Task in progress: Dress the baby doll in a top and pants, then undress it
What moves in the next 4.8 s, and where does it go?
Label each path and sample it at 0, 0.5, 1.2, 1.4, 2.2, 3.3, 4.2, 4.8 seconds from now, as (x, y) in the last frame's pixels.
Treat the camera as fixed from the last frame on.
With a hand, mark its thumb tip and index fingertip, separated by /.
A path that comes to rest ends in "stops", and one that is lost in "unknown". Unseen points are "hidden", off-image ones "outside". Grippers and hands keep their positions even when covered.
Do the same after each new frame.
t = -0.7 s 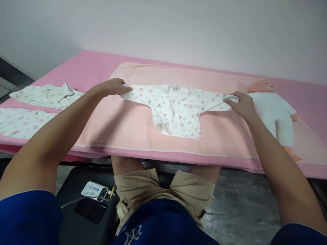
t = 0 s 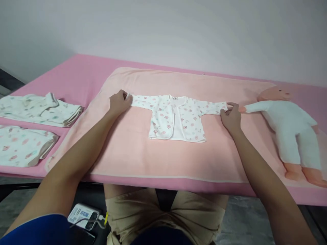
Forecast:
left hand: (131, 96)/(127, 96) (133, 92)/(131, 89) (168, 106)/(170, 103) (168, 104)/(172, 101) (153, 96)/(157, 91) (142, 124)/(135, 122) (159, 102)/(158, 97) (162, 100)/(164, 97)
right hand: (221, 111)/(227, 104) (212, 112)/(213, 107) (173, 129)/(177, 132) (174, 131)/(176, 130) (146, 116)/(145, 112) (161, 124)/(160, 121) (155, 133)/(150, 126) (155, 132)/(153, 125)

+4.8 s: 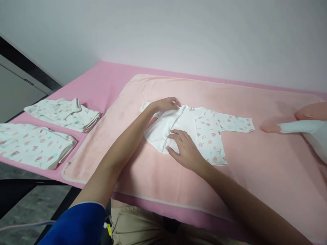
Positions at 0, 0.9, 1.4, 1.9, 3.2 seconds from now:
white baby top with pink print: (188, 129) (191, 131) (191, 149) (204, 147) (215, 152)
left hand: (177, 111)/(180, 107) (176, 123)/(183, 114) (183, 131)/(190, 124) (204, 119)/(198, 121) (212, 118)/(211, 110)
right hand: (169, 147)/(167, 139) (168, 153)/(158, 152) (202, 155)/(206, 156) (196, 154)/(203, 153) (225, 161)/(213, 147)

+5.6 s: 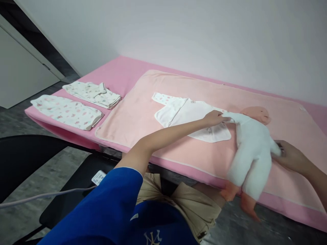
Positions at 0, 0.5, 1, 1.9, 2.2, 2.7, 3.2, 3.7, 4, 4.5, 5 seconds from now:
white baby top with pink print: (190, 114) (190, 114) (190, 114) (176, 102) (182, 106) (180, 90) (172, 92) (186, 98) (193, 111) (182, 100) (177, 101)
baby doll with white body: (253, 143) (209, 115) (201, 116) (199, 117) (201, 116) (201, 117) (205, 115) (187, 109) (189, 112) (187, 109) (186, 107)
left hand: (234, 121)/(226, 122) (184, 100)/(179, 103) (178, 106)/(175, 103) (179, 109)/(174, 103) (183, 107)/(179, 103) (179, 95)/(177, 97) (179, 94)/(179, 96) (180, 90)/(181, 91) (185, 94)/(185, 92) (220, 113)/(214, 110) (216, 106)/(211, 104)

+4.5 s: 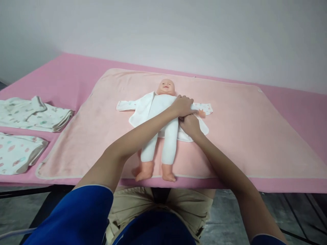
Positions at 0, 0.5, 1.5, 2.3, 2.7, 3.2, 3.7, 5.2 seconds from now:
white baby top with pink print: (145, 110) (143, 111) (182, 115) (164, 113) (167, 112) (175, 102) (176, 105) (176, 106)
baby doll with white body: (162, 111) (160, 110) (163, 117) (163, 117) (166, 118) (175, 108) (176, 110) (176, 113)
left hand: (196, 109)/(190, 106) (191, 103)/(185, 102) (153, 105)/(150, 100) (147, 132)/(145, 130) (140, 115)/(134, 102) (149, 97)/(145, 92) (134, 101)/(138, 94) (163, 118)/(162, 113)
right hand: (180, 117)/(179, 119) (186, 110)/(189, 110) (186, 110)/(187, 112) (177, 134)/(178, 133) (189, 119)/(195, 106) (201, 99)/(202, 94) unknown

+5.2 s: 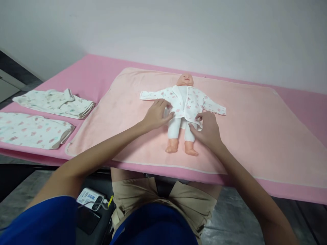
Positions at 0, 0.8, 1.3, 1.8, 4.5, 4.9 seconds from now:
white baby top with pink print: (185, 103) (190, 100) (185, 100) (165, 112) stops
white baby pants with pink print: (34, 131) (34, 131) (34, 131) (34, 131) (222, 189) (172, 215)
left hand: (172, 112)/(171, 109) (188, 105)/(186, 98) (180, 117)/(181, 116) (143, 106)/(140, 107) unknown
right hand: (192, 124)/(197, 120) (187, 123)/(191, 119) (188, 119)/(190, 119) (227, 123)/(229, 124) (229, 235)/(207, 216) outside

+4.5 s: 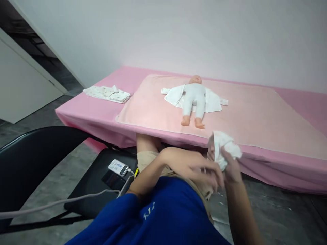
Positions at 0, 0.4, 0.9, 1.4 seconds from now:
white baby pants with pink print: (223, 149) (183, 179) (190, 177) (191, 172)
left hand: (200, 140)/(198, 144) (195, 164)/(188, 173) (195, 158)/(190, 157) (190, 158)/(185, 160)
right hand: (223, 147)/(210, 149) (183, 195)/(183, 184) (190, 191)/(191, 166) (211, 181)/(196, 167)

